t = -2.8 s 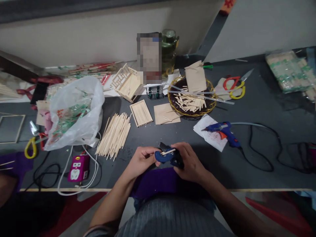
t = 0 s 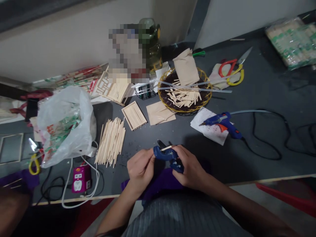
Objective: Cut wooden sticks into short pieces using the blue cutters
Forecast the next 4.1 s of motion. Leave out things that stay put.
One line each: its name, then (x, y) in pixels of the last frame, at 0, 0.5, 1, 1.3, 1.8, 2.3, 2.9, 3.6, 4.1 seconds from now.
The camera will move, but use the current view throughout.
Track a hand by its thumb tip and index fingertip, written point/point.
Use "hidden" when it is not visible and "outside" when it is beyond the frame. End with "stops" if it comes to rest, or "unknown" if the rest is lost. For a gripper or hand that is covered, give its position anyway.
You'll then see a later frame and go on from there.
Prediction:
blue cutters: (168, 156) (167, 160) (168, 168) (168, 166) (168, 164) (168, 163) (175, 143) (175, 136) (172, 139)
wooden stick: (166, 148) (169, 154) (167, 161) (168, 160) (168, 157) (168, 155) (170, 135) (174, 127) (170, 131)
left hand: (155, 156)/(160, 153) (153, 164)/(161, 158) (159, 168)/(158, 175) (159, 168)/(161, 172) (159, 164)/(160, 170) (160, 162)/(161, 168) (153, 138)/(155, 139) (167, 133)/(171, 134) (163, 135)/(166, 142)
right hand: (176, 167)/(168, 152) (174, 172)/(168, 154) (177, 174)/(167, 159) (177, 178)/(167, 163) (176, 174)/(168, 163) (175, 170)/(169, 163) (174, 156)/(172, 152) (174, 145)/(172, 141) (175, 149)/(170, 142)

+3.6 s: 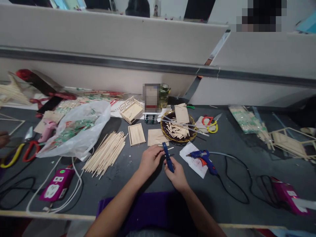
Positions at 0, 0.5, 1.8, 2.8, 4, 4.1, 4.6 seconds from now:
blue cutters: (168, 158) (165, 161) (166, 167) (165, 165) stops
wooden stick: (169, 149) (165, 152) (167, 158) (165, 155) stops
left hand: (163, 152)/(165, 154) (160, 153)/(160, 160) (160, 159)/(159, 166) (160, 157)/(161, 161) stops
right hand: (166, 167)/(164, 163) (165, 171)/(162, 163) (168, 180)/(164, 166) (167, 172)/(165, 168) (168, 174)/(165, 172) (168, 173)/(165, 172) (167, 170)/(165, 169)

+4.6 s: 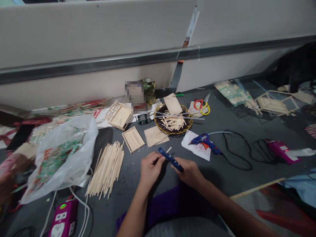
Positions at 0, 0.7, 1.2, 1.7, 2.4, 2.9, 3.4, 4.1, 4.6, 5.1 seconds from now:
blue cutters: (171, 159) (168, 154) (168, 154) (168, 153) (171, 174) stops
wooden stick: (168, 151) (163, 148) (164, 147) hidden hidden hidden (155, 151) (165, 146) (162, 143) (159, 148)
short wooden stick piece: hidden hidden hidden (154, 152) hidden hidden (149, 152) (150, 147) (151, 148) (157, 148)
left hand: (164, 156)/(166, 161) (163, 154)/(161, 157) (163, 154)/(161, 157) (157, 152)/(155, 156) (133, 146)/(133, 146) (135, 145)/(135, 147) (151, 151)/(149, 151) (149, 145)/(149, 144) (152, 147)/(151, 143) (159, 152)/(157, 147)
right hand: (175, 166)/(173, 165) (168, 162)/(172, 163) (169, 161)/(172, 162) (171, 161)/(172, 163) (168, 171)/(166, 161) (167, 170)/(161, 166) (157, 155)/(153, 149) (164, 141)/(161, 141) (162, 145)/(162, 135) (157, 151)/(158, 149)

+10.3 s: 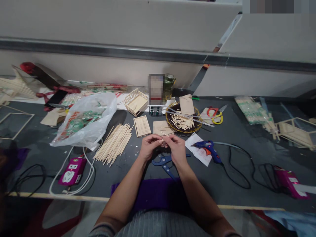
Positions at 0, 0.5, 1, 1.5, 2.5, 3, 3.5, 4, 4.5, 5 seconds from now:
left hand: (163, 141)/(162, 140) (163, 142)/(159, 140) (162, 142)/(159, 140) (161, 142)/(158, 141) (157, 134)/(157, 136) (156, 134)/(155, 136) (156, 134)/(157, 136) (157, 135)/(157, 137) (161, 138)/(161, 140) (162, 140)/(162, 139)
right hand: (164, 136)/(164, 140) (163, 137)/(163, 141) (162, 139)/(162, 143) (160, 142)/(160, 144) (169, 130)/(167, 131) (166, 134)/(166, 135) (162, 135)/(161, 137) (162, 137)/(161, 139) (159, 136)/(160, 137) (159, 134)/(161, 137)

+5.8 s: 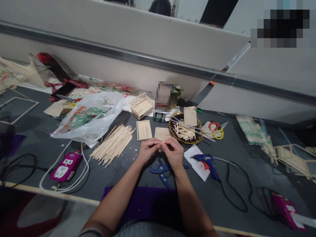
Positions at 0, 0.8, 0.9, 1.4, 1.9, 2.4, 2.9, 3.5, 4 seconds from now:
short wooden stick piece: hidden hidden hidden hidden hidden hidden (160, 141) (148, 137) hidden
thin wooden stick: hidden hidden hidden hidden hidden hidden (177, 132) (169, 140) hidden
left hand: (162, 145)/(163, 145) (151, 136)/(151, 134) (152, 136)/(152, 134) (156, 139)/(155, 136) (157, 139)/(156, 137) (158, 140)/(157, 137) (161, 143)/(160, 140) (148, 135)/(150, 136) (153, 138)/(153, 136)
right hand: (161, 143)/(160, 143) (164, 138)/(164, 139) (164, 138)/(164, 139) (189, 134)/(187, 134) (188, 132)/(187, 132) (178, 132)/(177, 133) (179, 129)/(179, 127) (168, 142)/(165, 141) (162, 139)/(163, 141)

